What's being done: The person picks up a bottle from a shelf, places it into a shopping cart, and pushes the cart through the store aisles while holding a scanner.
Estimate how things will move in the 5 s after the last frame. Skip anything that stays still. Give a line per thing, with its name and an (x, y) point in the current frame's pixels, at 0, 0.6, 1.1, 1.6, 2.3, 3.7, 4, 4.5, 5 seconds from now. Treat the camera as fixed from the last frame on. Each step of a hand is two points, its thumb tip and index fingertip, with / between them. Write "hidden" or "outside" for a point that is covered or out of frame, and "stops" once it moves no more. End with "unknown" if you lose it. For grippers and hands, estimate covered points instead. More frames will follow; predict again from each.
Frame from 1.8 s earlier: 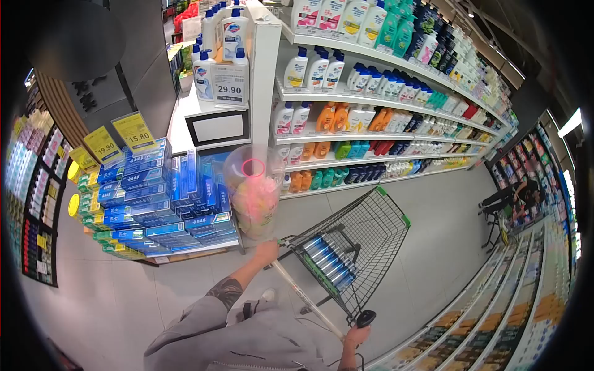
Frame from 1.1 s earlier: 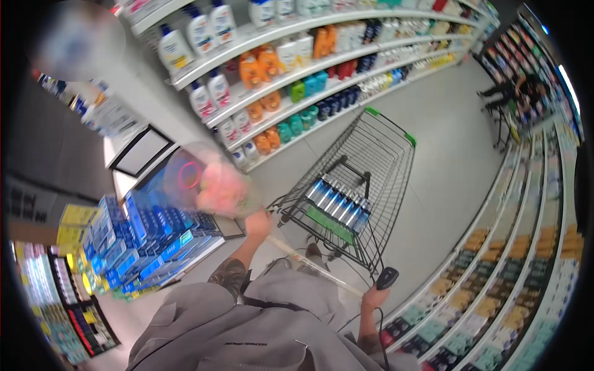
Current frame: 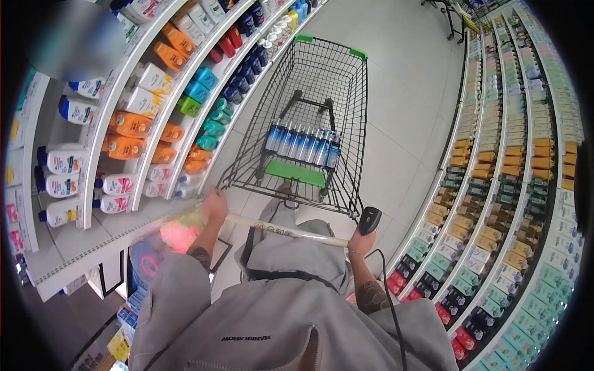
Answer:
wire shopping cart with green trim: (306, 134) (333, 85) (347, 55) (358, 36) (378, 15) outside outside outside outside
black handheld barcode scanner: (369, 220) (388, 172) (405, 138) (420, 108) (431, 75) (428, 11) (423, 2) outside (445, 39)
left hand: (220, 190)/(214, 189) (242, 124)/(236, 125) (266, 81)/(258, 82) (290, 57)/(284, 59) (318, 25)/(311, 26) outside outside outside outside
right hand: (360, 225)/(367, 226) (380, 176)/(386, 177) (396, 142)/(403, 144) (413, 111)/(419, 113) (426, 76)/(431, 78) (425, 11)/(428, 12) (419, 1)/(422, 3) outside (443, 38)/(443, 41)

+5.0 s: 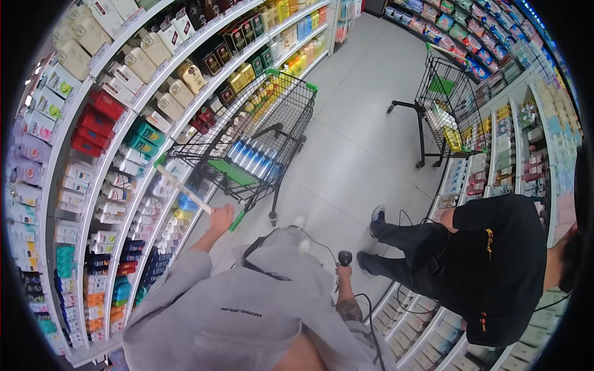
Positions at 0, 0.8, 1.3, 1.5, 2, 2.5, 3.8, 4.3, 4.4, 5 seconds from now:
wire shopping cart with green trim: (255, 150) (259, 124) (268, 105) (275, 98) (297, 75) (315, 60) (331, 32) (335, 30) (336, 29) (356, 24)
black handheld barcode scanner: (344, 259) (345, 184) (296, 136) (302, 129) (318, 106) (338, 86) (368, 73) (370, 70) (371, 68) (386, 58)
left hand: (233, 210)/(231, 210) (264, 204)/(250, 188) (280, 181)/(274, 165) (291, 172)/(281, 156) (313, 130)/(298, 127) (330, 99)/(314, 99) (289, 36)/(285, 36) (289, 34)/(286, 37) (292, 32)/(289, 35) (314, 23)/(310, 25)
right hand: (335, 263)/(338, 264) (342, 195)/(346, 190) (304, 140)/(300, 131) (310, 135)/(306, 125) (327, 109)/(322, 102) (343, 91)/(341, 84) (361, 73)/(364, 78) (365, 71)/(368, 73) (366, 69)/(370, 71) (382, 58)/(385, 60)

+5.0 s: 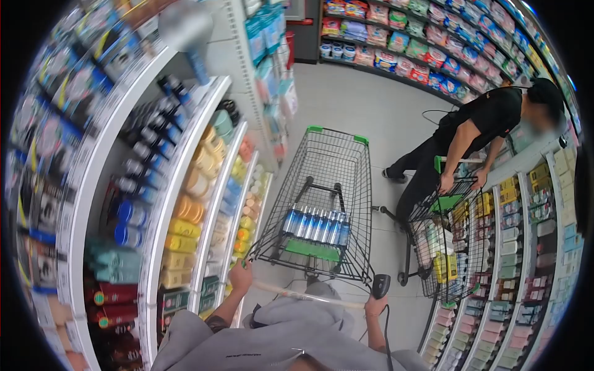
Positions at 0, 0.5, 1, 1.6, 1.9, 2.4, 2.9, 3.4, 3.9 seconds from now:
wire shopping cart with green trim: (317, 213) (341, 164) (352, 123) (358, 91) (366, 81) (383, 69) (395, 60) (392, 59) (388, 56)
black handheld barcode scanner: (380, 286) (394, 229) (398, 178) (407, 141) (414, 127) (426, 110) (429, 94) (412, 83) (388, 75)
left hand: (247, 261)/(243, 265) (267, 203)/(263, 207) (285, 148)/(281, 151) (310, 107)/(306, 108) (325, 94)/(320, 95) (350, 79)/(346, 80) (363, 62)/(356, 63) (340, 61)/(338, 62) (321, 66)/(319, 69)
right hand: (373, 291)/(378, 291) (388, 236)/(392, 236) (395, 184)/(399, 184) (403, 144)/(407, 148) (410, 130)/(415, 133) (421, 113)/(426, 114) (424, 96)/(430, 98) (406, 84)/(411, 87) (381, 74)/(381, 77)

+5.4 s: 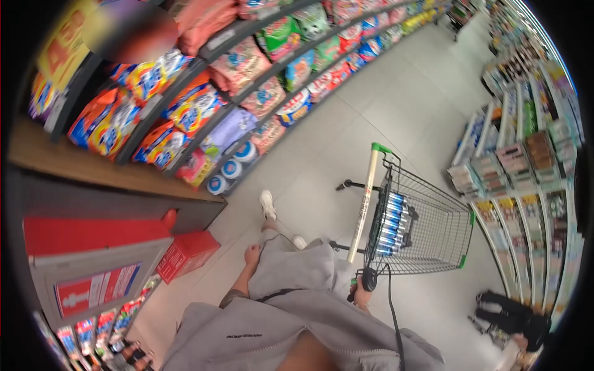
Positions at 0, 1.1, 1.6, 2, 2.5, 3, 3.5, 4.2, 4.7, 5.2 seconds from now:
wire shopping cart with green trim: (408, 223) (410, 218) (421, 242) (428, 254) (434, 276) (433, 300) (441, 319) (455, 328) (457, 340) (461, 347)
black handheld barcode scanner: (368, 279) (340, 279) (342, 275) (355, 283) (363, 297) (365, 312) (383, 332) (401, 351) (412, 361) (422, 367)
left hand: (257, 244)/(257, 246) (320, 135)/(321, 135) (410, 160)/(404, 154) (420, 171)/(414, 165) (440, 196)/(436, 190) (453, 231)/(450, 223) (465, 262)/(463, 255) (475, 286)/(474, 280) (478, 298)/(478, 292) (483, 308)/(482, 302)
right hand: (359, 276)/(356, 282) (339, 268)/(330, 273) (340, 266)/(338, 275) (354, 275)/(353, 284) (363, 288)/(361, 296) (367, 305)/(362, 313) (384, 327)/(379, 335) (403, 345)/(398, 350) (414, 356)/(410, 360) (423, 363)/(420, 367)

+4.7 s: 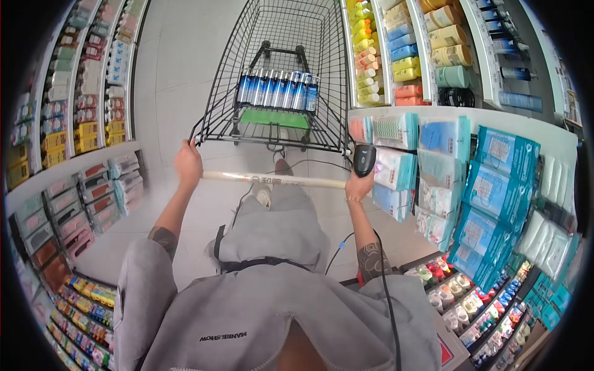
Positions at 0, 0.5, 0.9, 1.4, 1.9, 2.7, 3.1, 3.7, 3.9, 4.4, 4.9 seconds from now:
wire shopping cart with green trim: (279, 82) (283, 30) (283, 2) outside outside outside outside outside outside hidden hidden
black handheld barcode scanner: (364, 160) (365, 104) (363, 68) (364, 27) outside outside outside outside outside outside outside
left hand: (193, 140)/(189, 147) (192, 89)/(188, 99) (194, 50)/(188, 60) (208, 7)/(201, 15) outside outside outside outside outside unknown
right hand: (356, 167)/(365, 166) (358, 111)/(367, 109) (356, 74)/(366, 71) (359, 30)/(366, 31) outside outside outside outside outside outside outside

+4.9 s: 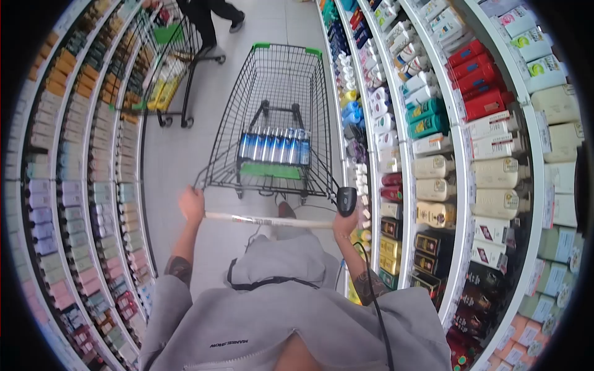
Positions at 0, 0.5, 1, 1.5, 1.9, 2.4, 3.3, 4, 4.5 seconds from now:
wire shopping cart with green trim: (276, 134) (278, 81) (273, 47) (270, 14) (265, 3) outside outside outside outside
black handheld barcode scanner: (346, 200) (340, 140) (336, 84) (331, 41) (324, 18) outside outside outside outside
left hand: (197, 189)/(194, 193) (197, 132)/(193, 138) (202, 87)/(198, 91) (214, 49)/(210, 52) (219, 30)/(215, 32) (224, 10)/(221, 13) outside outside outside
right hand: (340, 207)/(347, 206) (336, 148)/(344, 145) (333, 90)/(341, 87) (331, 45)/(335, 42) (326, 21)/(328, 19) outside outside outside outside

